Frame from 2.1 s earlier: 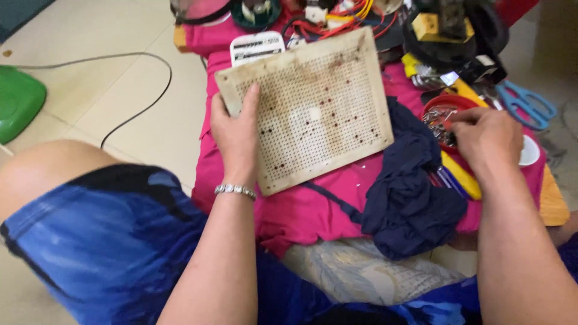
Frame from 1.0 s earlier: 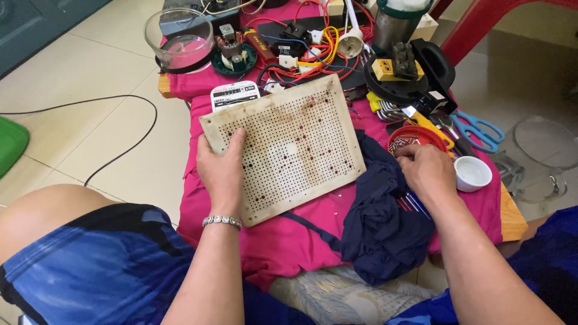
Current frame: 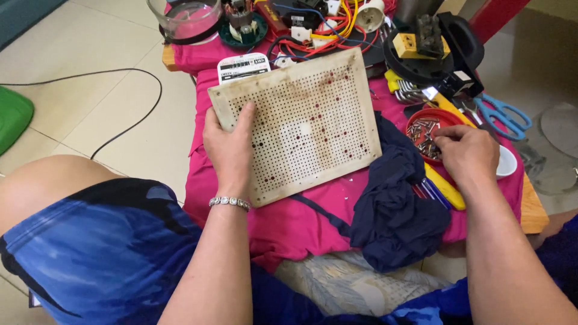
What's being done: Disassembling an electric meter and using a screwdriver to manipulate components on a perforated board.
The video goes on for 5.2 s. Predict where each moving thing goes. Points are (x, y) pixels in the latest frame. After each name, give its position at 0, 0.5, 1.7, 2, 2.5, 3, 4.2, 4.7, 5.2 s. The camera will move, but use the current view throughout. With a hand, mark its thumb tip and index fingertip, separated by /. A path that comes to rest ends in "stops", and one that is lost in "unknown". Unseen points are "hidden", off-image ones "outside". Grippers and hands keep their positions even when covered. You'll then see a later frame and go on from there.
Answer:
beige perforated board: (296, 125) (301, 123) (303, 121) stops
left hand: (250, 107)/(237, 111) (250, 106)/(237, 105) (255, 103)/(243, 104) stops
right hand: (441, 140)/(438, 138) (448, 135)/(442, 132) (442, 137)/(440, 133) (431, 144)/(430, 140) (424, 139)/(422, 130) (432, 136)/(425, 129) (445, 128)/(431, 124) (444, 140)/(418, 135) (449, 142)/(429, 136)

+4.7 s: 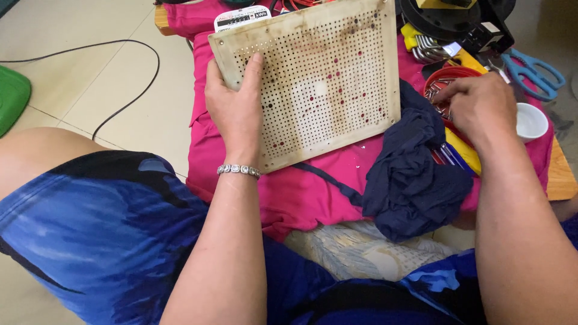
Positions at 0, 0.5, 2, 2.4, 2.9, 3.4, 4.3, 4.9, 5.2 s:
right hand: (465, 104)/(436, 100) (471, 106)/(448, 101) (485, 99)/(474, 92) (489, 101)/(475, 93) (480, 107)/(461, 91) (472, 99)/(456, 84) (457, 98)/(441, 85) (456, 88)/(459, 85) (486, 95)/(476, 92)

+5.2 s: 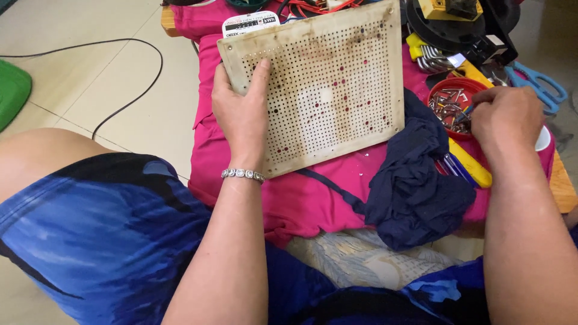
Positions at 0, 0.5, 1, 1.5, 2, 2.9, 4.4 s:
beige perforated board: (316, 87) (317, 86) (317, 86) (304, 68) (282, 57) (301, 78) (303, 79)
navy blue cloth: (417, 181) (417, 181) (417, 181) (417, 181) (391, 194) (408, 191) (408, 191)
left hand: (265, 65)/(249, 65) (264, 64)/(250, 63) (265, 64)/(251, 66) (232, 44)/(231, 45) (220, 36)/(219, 35) (236, 63)/(240, 68) (241, 65)/(244, 75)
right hand: (487, 108)/(478, 104) (493, 116)/(473, 108) (474, 128)/(466, 128) (387, 139)/(392, 130) (356, 157)/(350, 136) (472, 114)/(476, 112) (467, 119)/(475, 114)

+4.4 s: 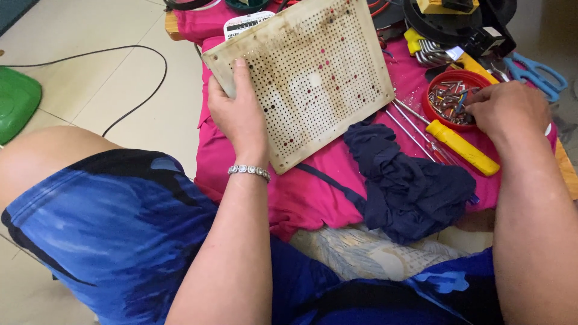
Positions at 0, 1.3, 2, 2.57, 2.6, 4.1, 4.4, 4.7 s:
right hand: (469, 110)/(477, 106) (474, 104)/(477, 102) (471, 99)/(479, 103) (451, 106)/(450, 101) (444, 105)/(443, 100) (457, 92)/(451, 85) (457, 92)/(463, 84) (464, 89)/(469, 86)

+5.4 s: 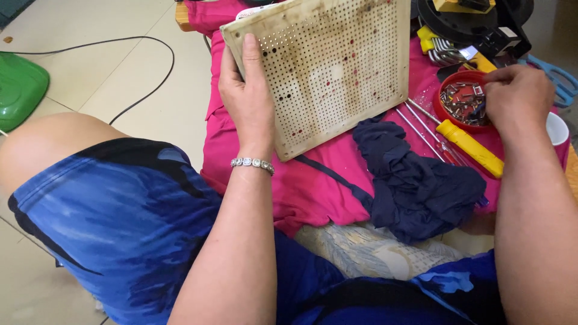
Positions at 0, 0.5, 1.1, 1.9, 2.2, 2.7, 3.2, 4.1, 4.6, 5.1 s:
beige perforated board: (322, 65) (324, 68) (330, 66) (341, 64) (342, 64) (348, 60) (348, 63) stops
small silver screw: hidden hidden hidden (309, 30) (311, 28) (324, 27) (323, 29) (318, 35) hidden hidden
left hand: (249, 42)/(260, 47) (261, 41)/(264, 43) (279, 52)/(276, 50) (285, 56)/(279, 50) (287, 56)/(281, 48) (299, 56)/(295, 45) (300, 59)/(295, 45) (297, 55)/(294, 44) stops
right hand: (495, 86)/(490, 82) (473, 92)/(473, 94) (352, 49)/(353, 37) (318, 47)/(316, 36) (320, 41)/(321, 28) (338, 28)/(347, 40) (337, 25)/(330, 64) (325, 39)/(338, 63) (328, 33)/(318, 80) (324, 35)/(322, 75)

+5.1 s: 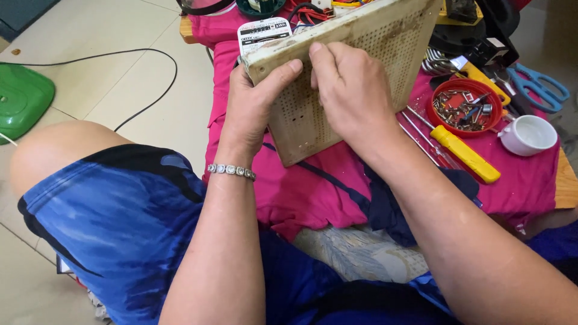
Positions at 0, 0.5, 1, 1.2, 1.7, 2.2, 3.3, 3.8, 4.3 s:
beige perforated board: (341, 79) (345, 76) (352, 74) (351, 49) (348, 52) (365, 56) (381, 37) (377, 38) (366, 38)
small silver screw: hidden hidden hidden hidden (343, 51) (363, 64) hidden hidden hidden
left hand: (292, 68)/(290, 55) (294, 72)/(292, 56) (304, 77)/(300, 54) (314, 71)/(305, 36) (325, 76)/(313, 46) (344, 88)/(334, 57) (334, 97)/(333, 61) (335, 98)/(335, 64) (325, 89)/(326, 56)
right hand: (318, 48)/(318, 86) (323, 48)/(321, 88) (328, 56)/(331, 83) (334, 48)/(338, 74) (386, 122)/(387, 120) (366, 134)/(368, 128) (343, 76)/(345, 72) (353, 64)/(359, 69) (338, 87)/(337, 85)

